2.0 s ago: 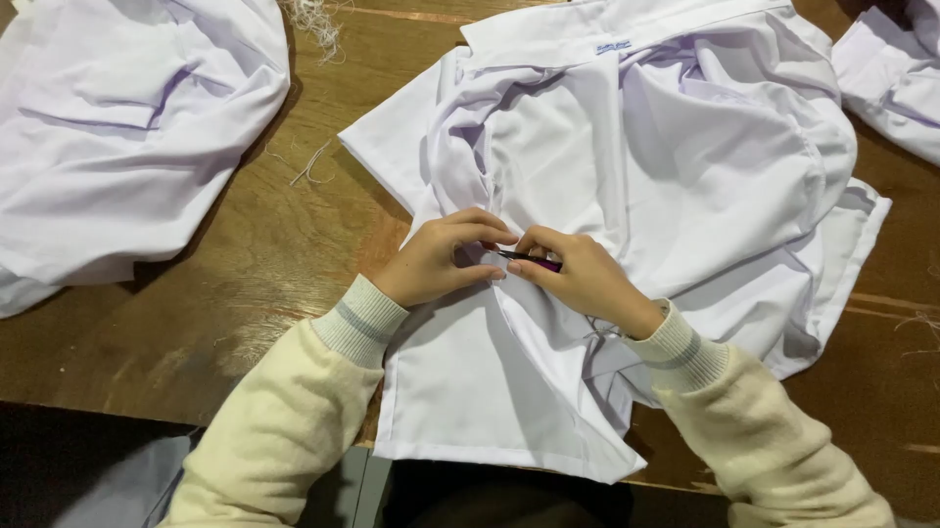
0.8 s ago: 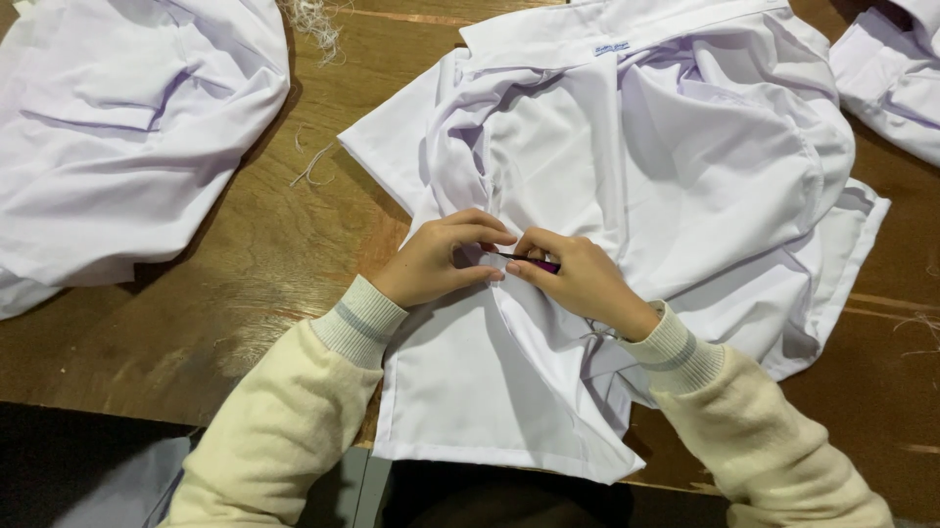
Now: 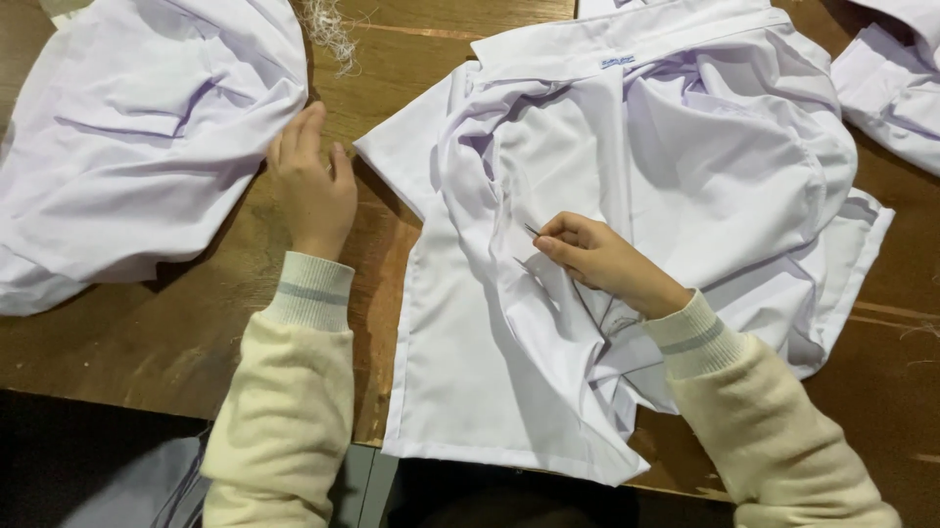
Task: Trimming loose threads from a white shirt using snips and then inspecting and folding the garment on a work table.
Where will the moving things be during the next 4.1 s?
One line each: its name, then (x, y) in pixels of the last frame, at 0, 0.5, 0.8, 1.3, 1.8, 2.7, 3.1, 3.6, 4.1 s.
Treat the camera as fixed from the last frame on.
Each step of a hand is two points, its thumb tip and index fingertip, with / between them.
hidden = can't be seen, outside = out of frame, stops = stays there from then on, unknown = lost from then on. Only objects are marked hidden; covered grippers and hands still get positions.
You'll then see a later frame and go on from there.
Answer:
black and pink thread snips: (555, 245) (590, 206) (594, 195) (602, 182) (609, 177) (790, 235) (889, 345) (864, 358) (875, 372)
loose white thread strands: (326, 172) (326, 172) (326, 172) (324, 158) (310, 137) hidden hidden (301, 151) (301, 151)
left hand: (334, 147)/(323, 106) (303, 148)/(288, 145) (299, 133)/(296, 136) (299, 170)/(316, 165) (306, 148)/(293, 146) (307, 129)/(305, 138) (362, 150)/(368, 121) (402, 181)/(414, 153) (464, 257)/(456, 225)
right hand: (543, 243)/(536, 245) (584, 191)/(573, 195) (589, 187)/(580, 186) (600, 179)/(593, 175) (604, 172)/(601, 169) (758, 242)/(771, 209) (859, 336)/(897, 321) (848, 351)/(908, 333) (562, 436)/(585, 387)

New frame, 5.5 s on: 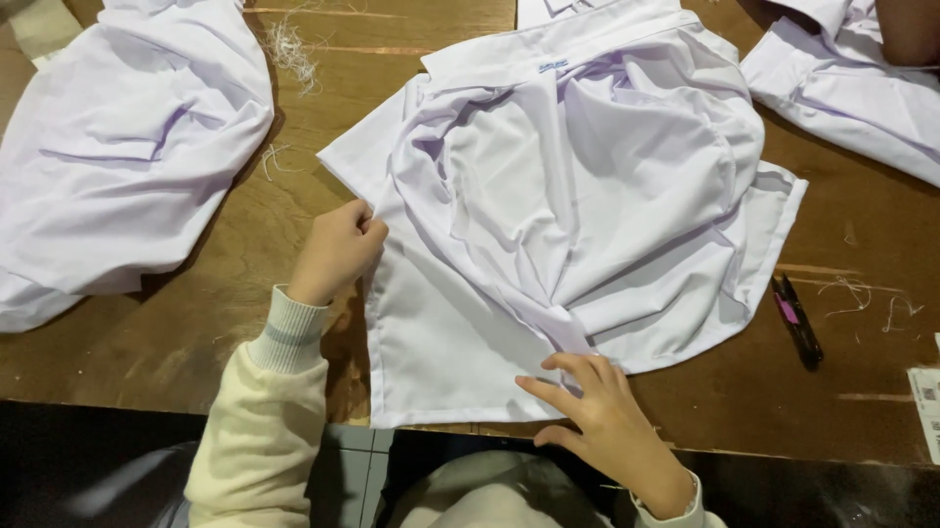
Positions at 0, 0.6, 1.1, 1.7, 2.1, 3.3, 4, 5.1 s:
white short-sleeved shirt with badge: (561, 220) (592, 212) (601, 209) (598, 206) (588, 213) (578, 232) (567, 231) (542, 250)
left hand: (373, 228)/(352, 238) (422, 100)/(394, 55) (415, 189)/(406, 153) (372, 154)/(368, 152) (356, 179)/(379, 169) (383, 187)/(412, 157) (535, 294)/(542, 233) (515, 240)/(515, 206)
right hand: (537, 435)/(522, 382) (635, 407)/(641, 391) (689, 358)/(735, 345) (704, 348)/(755, 290) (626, 433)/(619, 406) (641, 382)/(633, 326) (792, 202)/(806, 203) (697, 264)/(709, 240)

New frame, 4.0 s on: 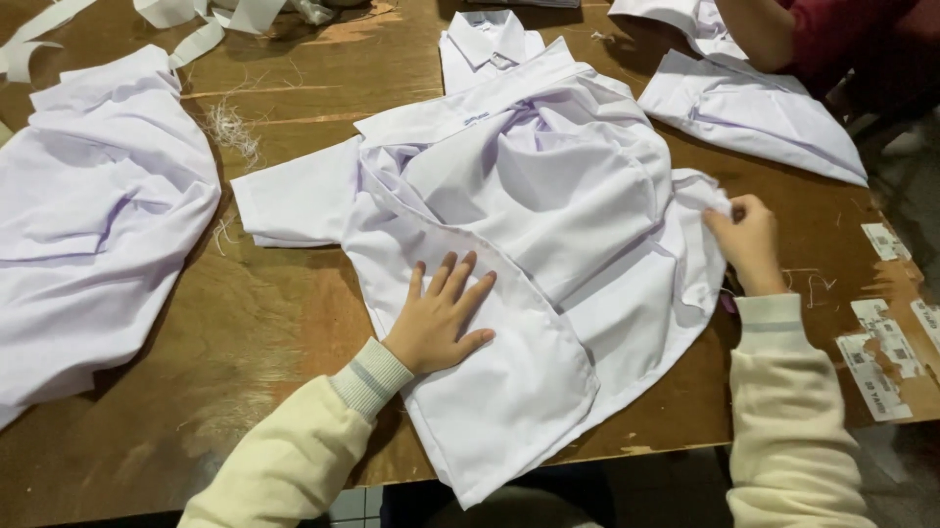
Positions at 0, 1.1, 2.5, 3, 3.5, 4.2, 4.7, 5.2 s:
white short-sleeved shirt with badge: (517, 267) (493, 291) (515, 279) (515, 281) (520, 293) (501, 301) (500, 304) (494, 299)
left hand: (494, 332)/(492, 274) (464, 287)/(459, 256) (588, 381)/(582, 354) (403, 360)/(373, 380) (359, 342)/(347, 338) (378, 393)/(341, 350) (417, 266)/(395, 243) (475, 292)/(456, 249)
right hand: (707, 214)/(720, 212) (632, 283)/(640, 259) (683, 186)/(697, 157) (659, 332)/(676, 309) (700, 331)/(735, 297) (693, 404)/(697, 362) (555, 285)/(550, 261) (395, 213)/(403, 186)

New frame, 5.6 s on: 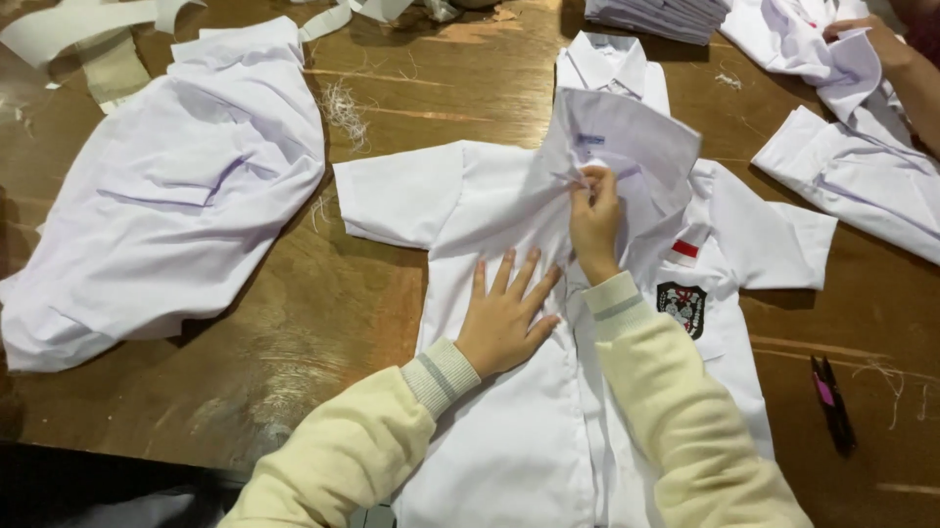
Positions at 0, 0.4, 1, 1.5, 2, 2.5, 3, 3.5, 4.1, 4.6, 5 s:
left hand: (559, 318)/(558, 267) (530, 280)/(538, 269) (519, 287)/(508, 250) (526, 297)/(516, 252) (522, 282)/(519, 246) (335, 230)/(330, 214) (322, 207)/(316, 210) (302, 185)/(296, 180) (375, 212)/(364, 212) (379, 206)/(357, 202) (367, 209)/(351, 195)
right hand: (576, 188)/(581, 176) (555, 184)/(580, 167) (577, 198)/(552, 177) (561, 192)/(594, 157) (564, 196)/(599, 153) (548, 183)/(548, 181) (456, 263)/(441, 248) (461, 262)/(446, 247) (463, 260)/(448, 243) (504, 225)/(506, 195) (506, 226)/(512, 199)

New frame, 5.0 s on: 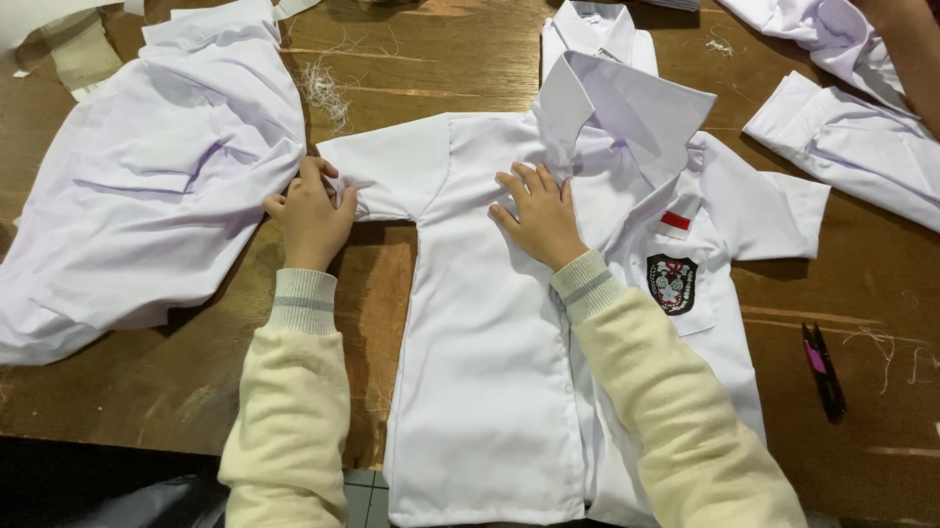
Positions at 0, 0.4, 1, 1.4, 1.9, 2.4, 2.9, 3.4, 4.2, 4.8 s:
white short-sleeved shirt with badge: (573, 298) (573, 298) (567, 304) (563, 297) (564, 300) (566, 303) (572, 303) (575, 303) (603, 282) (599, 288)
left hand: (350, 194)/(332, 180) (341, 198)/(323, 151) (562, 210)/(563, 191) (569, 227)/(567, 194) (581, 232)/(584, 186) (580, 234)/(584, 191) (579, 232)/(580, 200) (581, 235)/(581, 201) (601, 225)/(604, 197) (596, 228)/(598, 202)
right hand: (493, 207)/(499, 179) (608, 124)/(618, 105) (651, 165)/(677, 146) (565, 173)/(588, 162) (750, 144)/(778, 137) (840, 177)/(863, 209) (795, 175)/(851, 155) (647, 150)/(656, 120) (711, 74)/(716, 56) (809, 202)/(803, 231)

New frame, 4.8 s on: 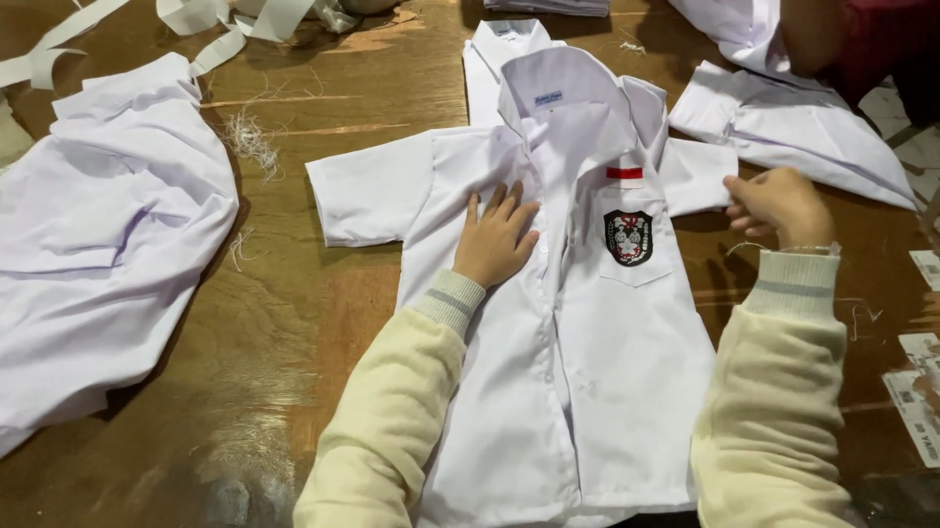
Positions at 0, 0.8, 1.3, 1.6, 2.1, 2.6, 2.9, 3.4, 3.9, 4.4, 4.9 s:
left hand: (536, 233)/(535, 207) (535, 234)/(535, 209) (386, 165)/(375, 159) (337, 201)/(316, 214) (334, 177)/(320, 175) (326, 158)/(333, 160) (404, 170)/(406, 137) (443, 240)/(432, 205) (426, 260)/(407, 204) (435, 248)/(402, 201) (458, 265)/(419, 206)
right hand: (728, 180)/(729, 208) (741, 193)/(776, 169) (733, 192)/(761, 187) (689, 157)/(706, 151) (523, 288)/(536, 254) (520, 290)/(537, 256) (506, 263)/(528, 241) (493, 237)/(493, 225) (486, 256)/(495, 232) (487, 253)/(481, 251) (481, 248)/(478, 237)

